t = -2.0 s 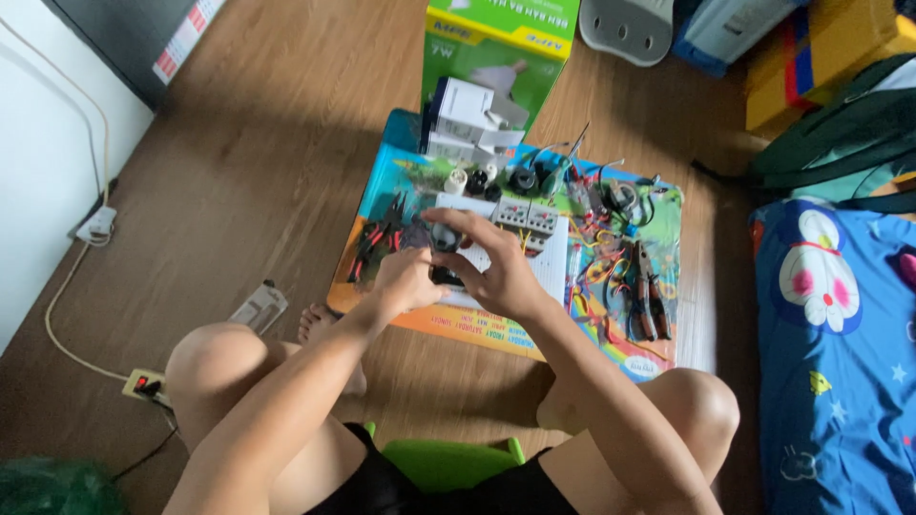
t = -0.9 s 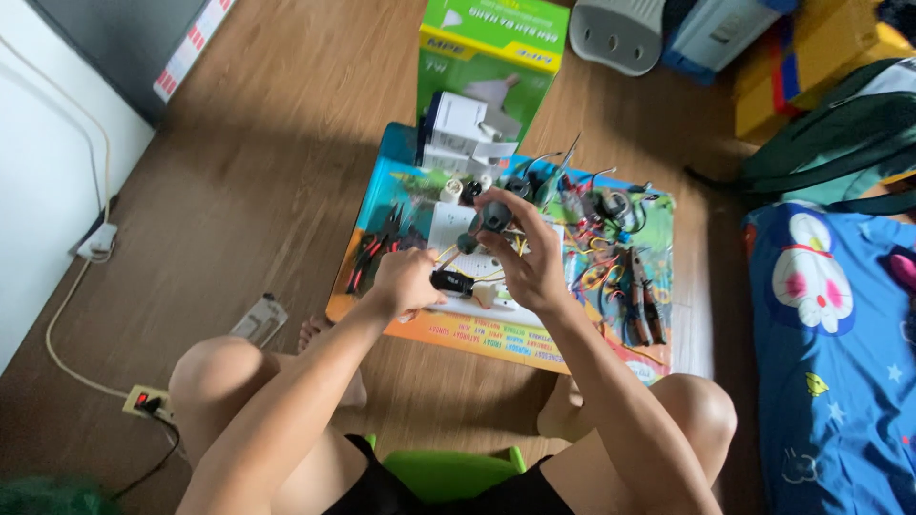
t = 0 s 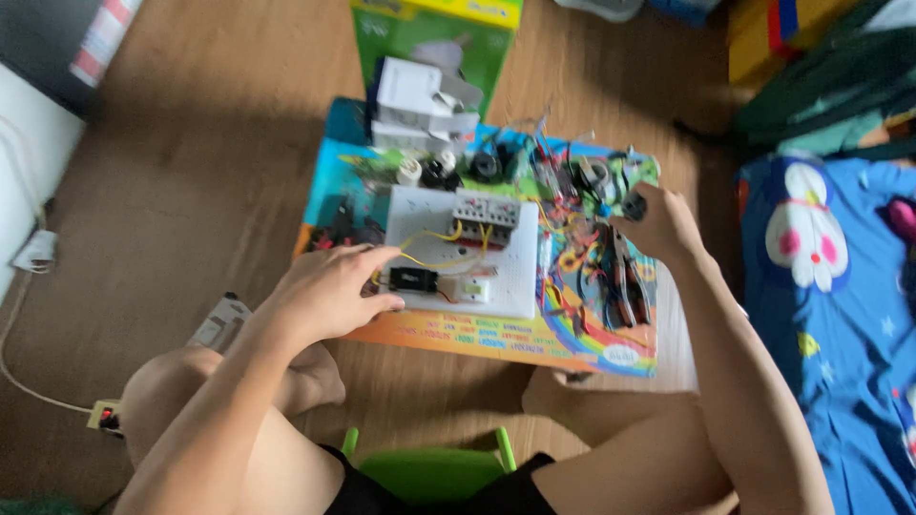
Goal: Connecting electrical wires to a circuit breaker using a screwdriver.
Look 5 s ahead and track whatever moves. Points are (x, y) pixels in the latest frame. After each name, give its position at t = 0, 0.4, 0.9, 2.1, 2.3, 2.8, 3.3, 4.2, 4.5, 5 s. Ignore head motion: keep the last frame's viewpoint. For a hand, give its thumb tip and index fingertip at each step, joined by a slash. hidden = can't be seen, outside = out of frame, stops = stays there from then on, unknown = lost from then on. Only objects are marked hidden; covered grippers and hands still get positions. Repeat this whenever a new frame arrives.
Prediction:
teal and grey screwdriver: (634, 207) (605, 205) (614, 210) (642, 274) (639, 253) (610, 217) (615, 229) (550, 257) (567, 247) (558, 249)
left hand: (400, 301)/(400, 251) (452, 346)/(454, 295) (474, 375)/(484, 312) (481, 358)/(480, 323) (478, 365)/(483, 326) (458, 438)/(476, 431) (447, 440)/(456, 405) (451, 436)/(461, 395) (449, 424)/(460, 391) (444, 412)/(463, 388)
right hand: (611, 219)/(633, 215) (592, 213)/(603, 199) (598, 227)/(618, 223) (625, 299)/(638, 283) (610, 272)/(639, 265) (605, 235)/(608, 200) (618, 249)/(620, 234) (557, 276)/(558, 249) (566, 269)/(564, 240) (560, 273)/(560, 238)

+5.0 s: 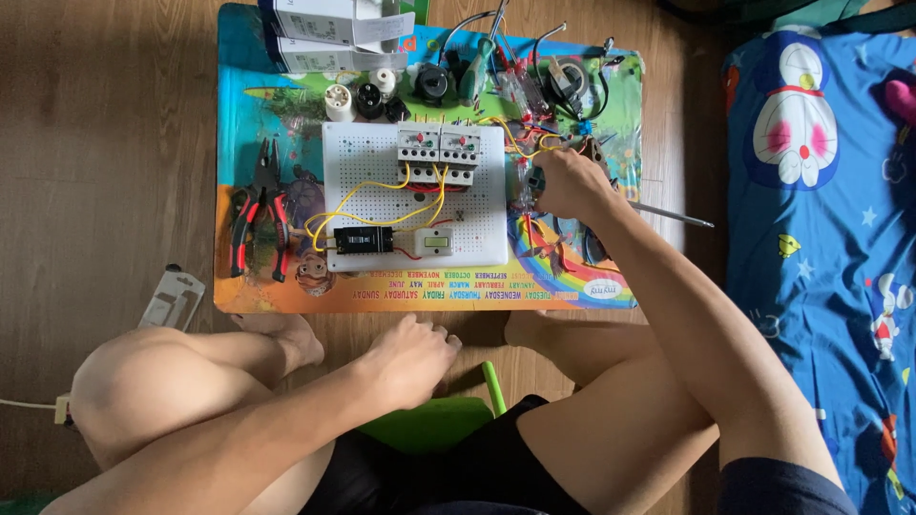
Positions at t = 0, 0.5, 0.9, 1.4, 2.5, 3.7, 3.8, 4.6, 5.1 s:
teal and grey screwdriver: (535, 180) (549, 168) (564, 143) (476, 208) (510, 112) (435, 88) (420, 83) (422, 88) (408, 91)
thin red wire: (437, 223) (437, 223) (440, 219) (423, 202) (443, 204) (434, 201) (436, 200) (430, 200) (428, 196)
left hand: (427, 374)/(445, 345) (423, 360)/(434, 344) (438, 263)/(439, 246) (428, 206)/(430, 215) (438, 209)/(429, 224) (429, 196)/(416, 203) (426, 192)/(413, 210) (419, 193)/(407, 195) (419, 193)/(406, 189)
right hand: (539, 208)/(537, 167) (544, 200)/(542, 175) (532, 180)/(546, 161) (421, 188)/(441, 175) (512, 59)/(529, 49) (383, 79)/outside (377, 73)/outside (430, 75)/(417, 6) (412, 76)/outside

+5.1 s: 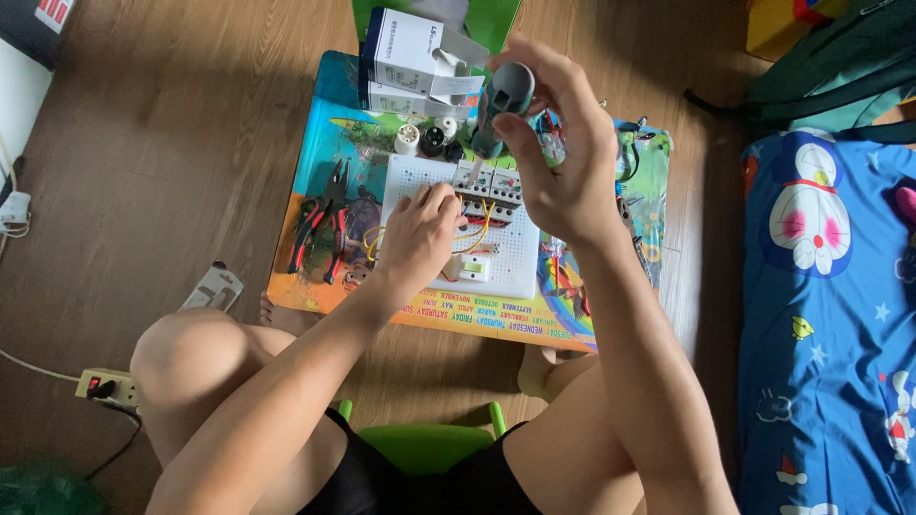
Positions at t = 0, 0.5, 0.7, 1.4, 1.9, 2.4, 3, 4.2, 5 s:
thin red wire: (465, 226) (459, 222) (463, 223) (462, 225) (458, 230) (457, 227) (449, 241) (460, 228) (460, 221)
left hand: (462, 219)/(452, 214) (459, 210)/(454, 220) (463, 216)/(459, 220) (460, 213)/(459, 218) (470, 225)/(470, 222) (472, 225)/(466, 221) (469, 237)/(464, 229) (477, 224)/(469, 220) (473, 209)/(466, 213)
right hand: (501, 110)/(509, 51) (517, 102)/(514, 53) (515, 105)/(513, 55) (520, 108)/(530, 43) (519, 108)/(531, 43) (498, 116)/(528, 50) (480, 122)/(497, 77) (508, 118)/(517, 71) (530, 116)/(516, 74)

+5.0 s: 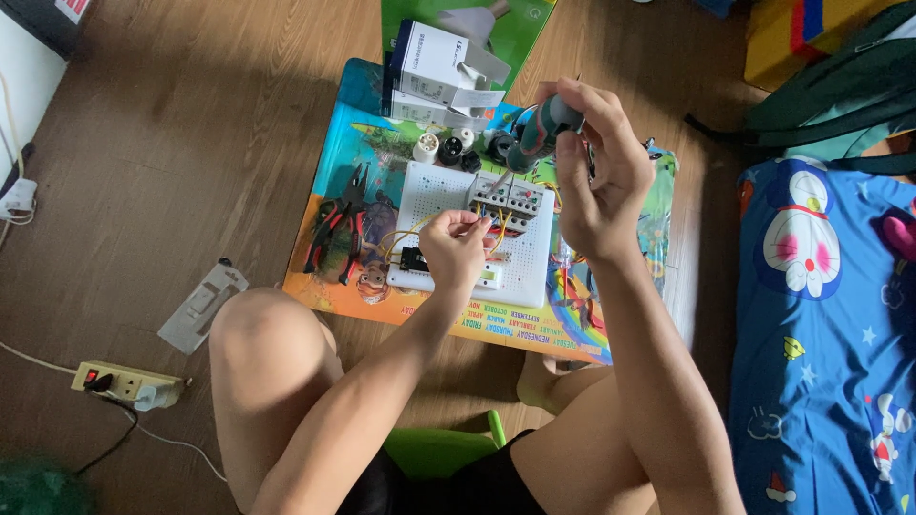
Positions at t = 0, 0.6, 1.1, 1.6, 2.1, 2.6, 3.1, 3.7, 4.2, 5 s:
left hand: (487, 218)/(481, 221) (488, 218)/(484, 208) (481, 215)/(483, 208) (467, 215)/(481, 216) (478, 217)/(475, 221) (464, 224)/(479, 214) (463, 220)/(477, 221) (465, 219)/(478, 220) (463, 221)/(484, 213) (477, 226)/(488, 215)
right hand: (569, 132)/(558, 93) (567, 134)/(554, 96) (565, 140)/(550, 96) (565, 138)/(551, 92) (565, 134)/(553, 94) (570, 136)/(558, 92) (572, 135)/(560, 92) (570, 136)/(560, 91) (553, 132)/(576, 89) (550, 136)/(568, 100)

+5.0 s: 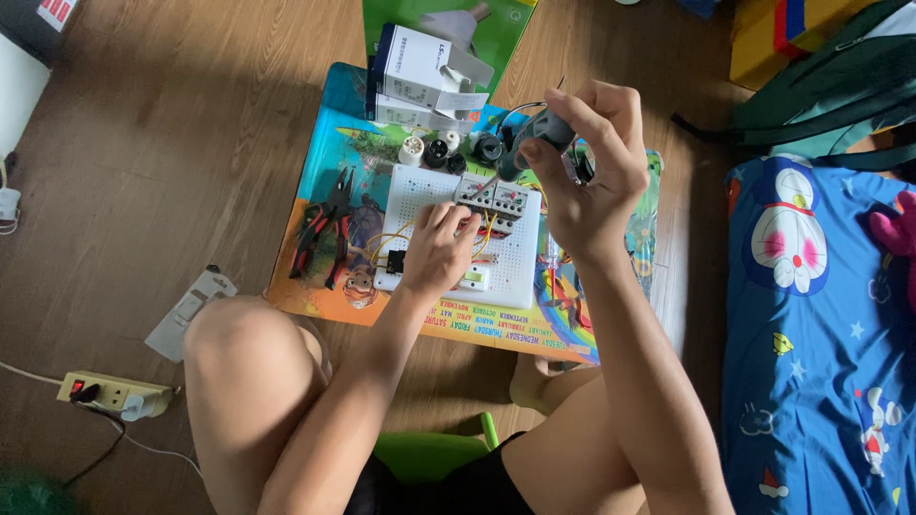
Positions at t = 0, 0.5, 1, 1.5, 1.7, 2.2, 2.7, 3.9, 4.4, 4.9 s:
thin red wire: (475, 229) (470, 230) (468, 227) (453, 246) stops
left hand: (465, 227)/(476, 216) (480, 219)/(465, 217) (476, 220)/(470, 216) (479, 221)/(467, 156) (479, 220)/(476, 162) (474, 223)/(482, 161) (476, 223)/(479, 163) (479, 222)/(487, 166) stops
right hand: (529, 135)/(546, 99) (548, 138)/(565, 99) (548, 142)/(544, 103) (535, 141)/(549, 104) (537, 139)/(549, 107) (556, 142)/(545, 85) (549, 133)/(538, 83) (521, 130)/(565, 85) (534, 143)/(545, 97) (510, 127)/(551, 90)

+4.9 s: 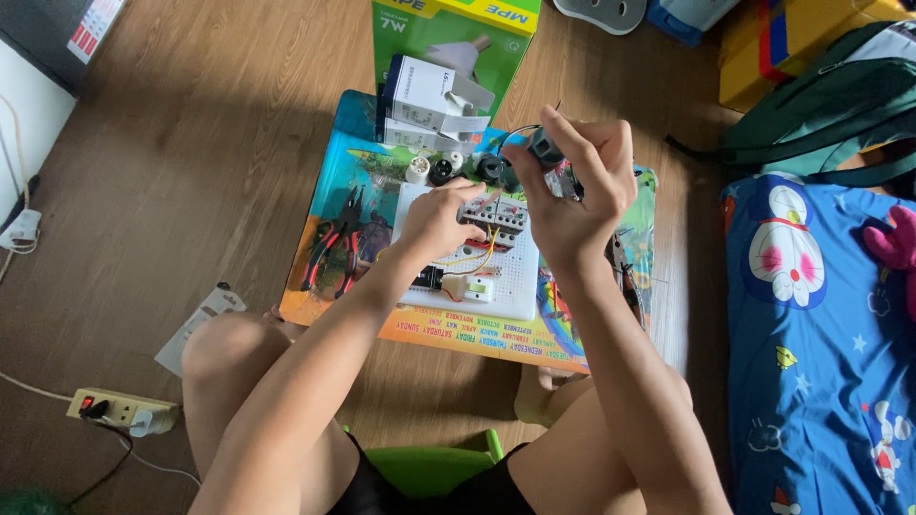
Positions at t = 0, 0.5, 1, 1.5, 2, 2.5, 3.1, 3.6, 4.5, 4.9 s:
teal and grey screwdriver: (527, 162) (519, 165) (512, 169) (515, 163) (507, 164) (504, 163) (501, 162) (510, 162) stops
right hand: (509, 143)/(545, 109) (513, 156)/(535, 116) (519, 170)/(513, 125) (494, 153)/(534, 109) (499, 163)/(517, 123) (505, 161)/(519, 107) (501, 153)/(520, 108) (518, 163)/(522, 113) (511, 151)/(531, 107) (497, 154)/(527, 106)

